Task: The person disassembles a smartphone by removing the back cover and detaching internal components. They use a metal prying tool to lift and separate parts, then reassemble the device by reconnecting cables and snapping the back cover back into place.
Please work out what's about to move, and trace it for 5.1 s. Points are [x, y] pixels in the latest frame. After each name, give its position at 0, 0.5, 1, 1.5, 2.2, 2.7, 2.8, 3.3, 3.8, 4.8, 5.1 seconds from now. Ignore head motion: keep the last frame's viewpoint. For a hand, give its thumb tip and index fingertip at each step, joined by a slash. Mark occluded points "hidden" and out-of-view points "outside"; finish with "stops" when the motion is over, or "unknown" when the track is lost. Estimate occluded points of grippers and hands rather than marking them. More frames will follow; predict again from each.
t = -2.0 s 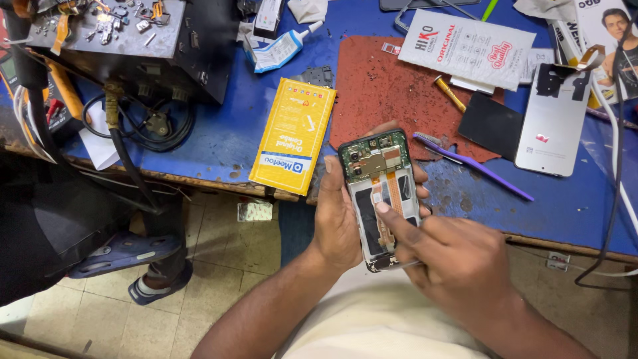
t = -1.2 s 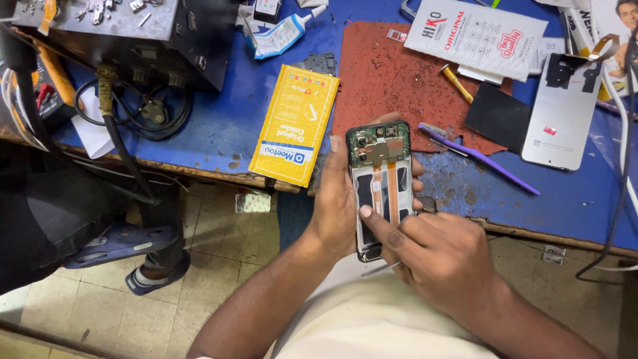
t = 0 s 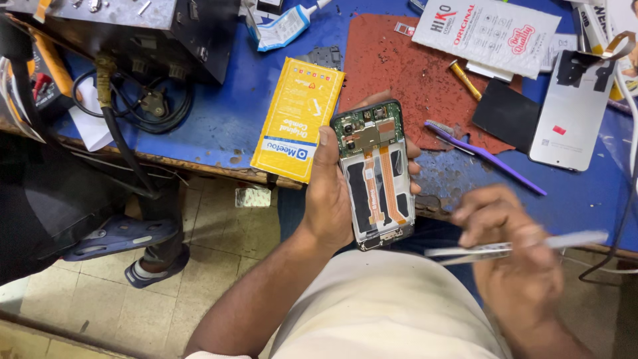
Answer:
metal tweezers: [513, 245] [449, 222] [443, 236] [445, 230] [447, 257] [489, 240] [526, 244] [408, 212] [390, 221] [462, 219] [445, 212]
left hand: [318, 130]/[381, 105] [321, 130]/[382, 98] [322, 131]/[384, 101] [328, 130]/[384, 104] [322, 127]/[406, 148] [322, 131]/[394, 138] [320, 131]/[386, 127] [334, 140]/[372, 108] [335, 136]/[374, 105] [317, 126]/[366, 98] [321, 129]/[365, 97]
right hand: [531, 224]/[472, 243] [443, 226]/[434, 218] [432, 241]/[426, 232] [432, 234]/[426, 224] [421, 266]/[424, 253] [473, 242]/[463, 237] [486, 236]/[470, 236] [388, 223]/[394, 216] [384, 233]/[387, 215] [474, 217]/[457, 217] [437, 212]/[440, 205]

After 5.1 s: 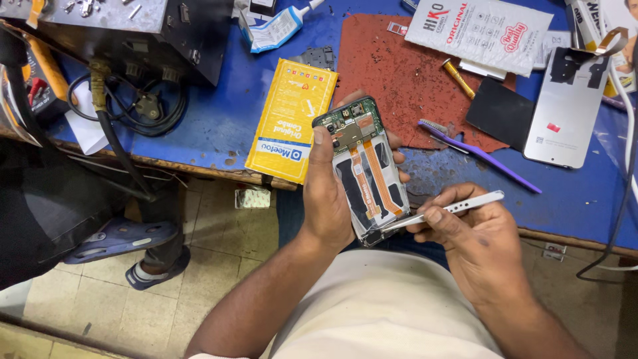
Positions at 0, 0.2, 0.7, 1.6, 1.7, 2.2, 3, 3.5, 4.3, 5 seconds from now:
opened smartphone: [363, 171] [363, 170] [366, 175] [361, 173] [362, 172] [381, 188] [397, 210] [386, 192] [400, 186] [386, 197]
metal tweezers: [441, 211] [438, 211] [433, 224] [450, 237] [494, 232] [381, 288] [431, 234] [459, 204] [459, 189] [452, 157]
left hand: [314, 130]/[359, 97] [313, 131]/[358, 98] [314, 130]/[373, 118] [305, 126]/[381, 131] [307, 129]/[375, 123] [329, 139]/[390, 113] [354, 158]/[413, 140] [396, 189]/[407, 150] [404, 201]/[404, 135] [390, 199]/[401, 153]
right hand: [433, 211]/[437, 203] [433, 213]/[435, 204] [427, 227]/[433, 219] [454, 240]/[453, 235] [507, 231]/[497, 237] [387, 265]/[370, 251] [409, 221]/[385, 203] [442, 208]/[447, 194] [423, 184]/[434, 178] [434, 170]/[440, 162]

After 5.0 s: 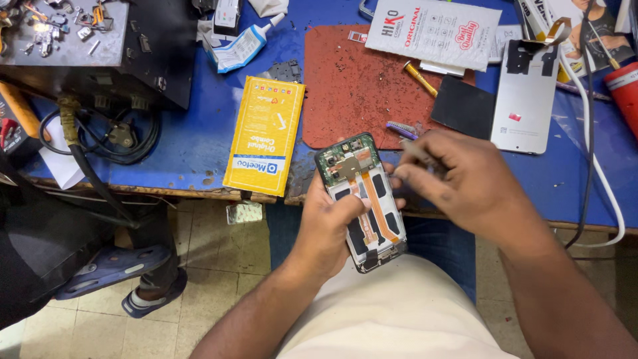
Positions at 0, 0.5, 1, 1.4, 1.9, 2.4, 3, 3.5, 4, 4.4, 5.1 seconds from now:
opened smartphone: [362, 202] [333, 194] [347, 183] [337, 181] [338, 178] [333, 167] [333, 167] [339, 160] [340, 161] [340, 160] [346, 163]
metal tweezers: [421, 158] [444, 173] [446, 179] stops
white HIKO packet: [433, 32] [433, 32] [433, 32] [419, 25] outside outside stops
white Vivo battery: [442, 69] [442, 69] [442, 69] [442, 69] [442, 69] [442, 25] outside [350, 169] [354, 175] [351, 174] [354, 166]
left hand: [365, 204]/[372, 158] [325, 195]/[325, 146] [329, 193]/[325, 150] [319, 190]/[316, 150] [320, 189]/[312, 149] [317, 181]/[313, 145] [328, 185]/[317, 147] [340, 184]/[323, 143] [341, 185]/[331, 152] [344, 183]/[328, 151] [350, 189]/[337, 155]
right hand: [405, 171]/[410, 163] [440, 188]/[440, 171] [509, 68]/[503, 52] [468, 63]/[459, 23] [522, 11]/outside [434, 56]/[473, 24] outside [403, 179]/[421, 176] [388, 185]/[406, 168] [387, 186]/[401, 182] [379, 189]/[395, 192]

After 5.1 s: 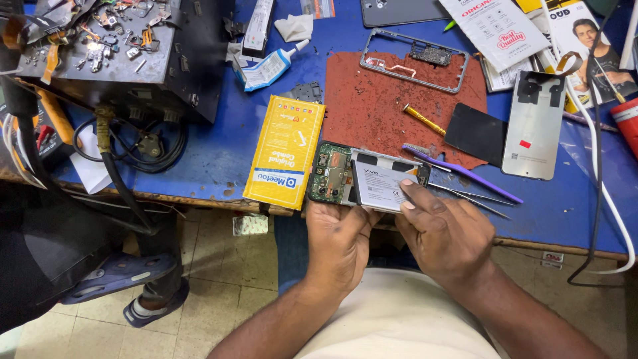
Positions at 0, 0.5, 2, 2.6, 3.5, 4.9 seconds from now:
opened smartphone: [367, 179] [368, 179] [358, 193] [351, 205] [363, 219] [372, 234]
white Vivo battery: [385, 182] [387, 180] [365, 204] [360, 222] [375, 236] [384, 255]
left hand: [370, 204]/[359, 172] [372, 205]/[357, 174] [351, 198]/[343, 155] [345, 195]/[346, 149] [368, 209]/[373, 169] [383, 228]/[391, 193]
right hand: [397, 206]/[415, 209] [398, 199]/[415, 205] [374, 239]/[388, 200] [374, 271]/[383, 222] [416, 240]/[409, 236] [411, 229]/[410, 233]

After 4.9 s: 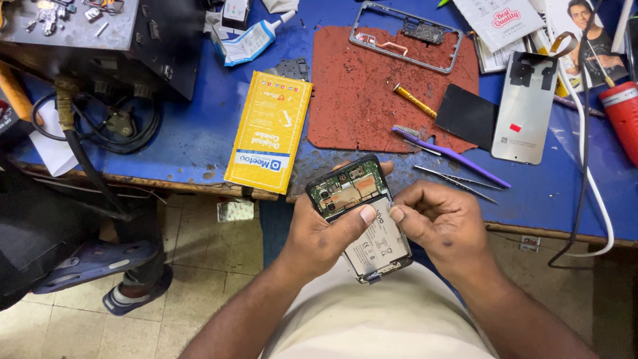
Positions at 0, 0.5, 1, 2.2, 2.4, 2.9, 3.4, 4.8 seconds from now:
opened smartphone: [359, 218] [359, 218] [389, 203] [412, 186] [418, 183] [377, 221] [375, 215] [359, 200]
white Vivo battery: [372, 239] [370, 239] [391, 218] [406, 206] [413, 203] [376, 242] [383, 239] hidden
left hand: [371, 212]/[379, 176] [367, 206]/[377, 169] [330, 180]/[367, 162] [376, 227]/[373, 190] [387, 230]/[384, 189] [384, 218]/[394, 191] [385, 212]/[395, 182] [337, 178]/[326, 126]
right hand: [398, 213]/[397, 217] [392, 219]/[388, 213] [416, 201]/[410, 187] [429, 198]/[434, 179] [437, 197]/[441, 180] [402, 230]/[405, 216] [412, 208]/[403, 190] [391, 255]/[378, 209]

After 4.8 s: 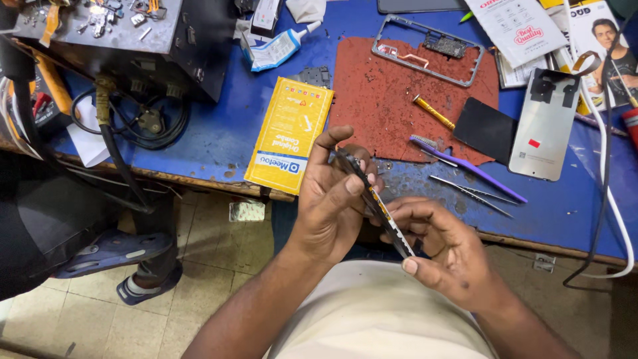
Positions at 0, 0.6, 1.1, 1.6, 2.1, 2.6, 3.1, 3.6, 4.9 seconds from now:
opened smartphone: [377, 204] [381, 213] [382, 216] [380, 217] [380, 217] [380, 217] [380, 217] [380, 216] [400, 168]
left hand: [358, 182]/[348, 132] [387, 204]/[360, 146] [388, 205]/[363, 148] [389, 204]/[365, 150] [390, 202]/[366, 149] [389, 202]/[366, 150] [390, 202]/[367, 149] [391, 201]/[368, 149] [392, 204]/[389, 187]
right hand: [407, 261]/[394, 215] [412, 233]/[414, 226] [410, 235]/[414, 230] [408, 234]/[415, 232] [407, 233]/[414, 231] [407, 231]/[413, 231] [407, 230]/[414, 231] [407, 230]/[413, 230] [415, 216]/[413, 192]

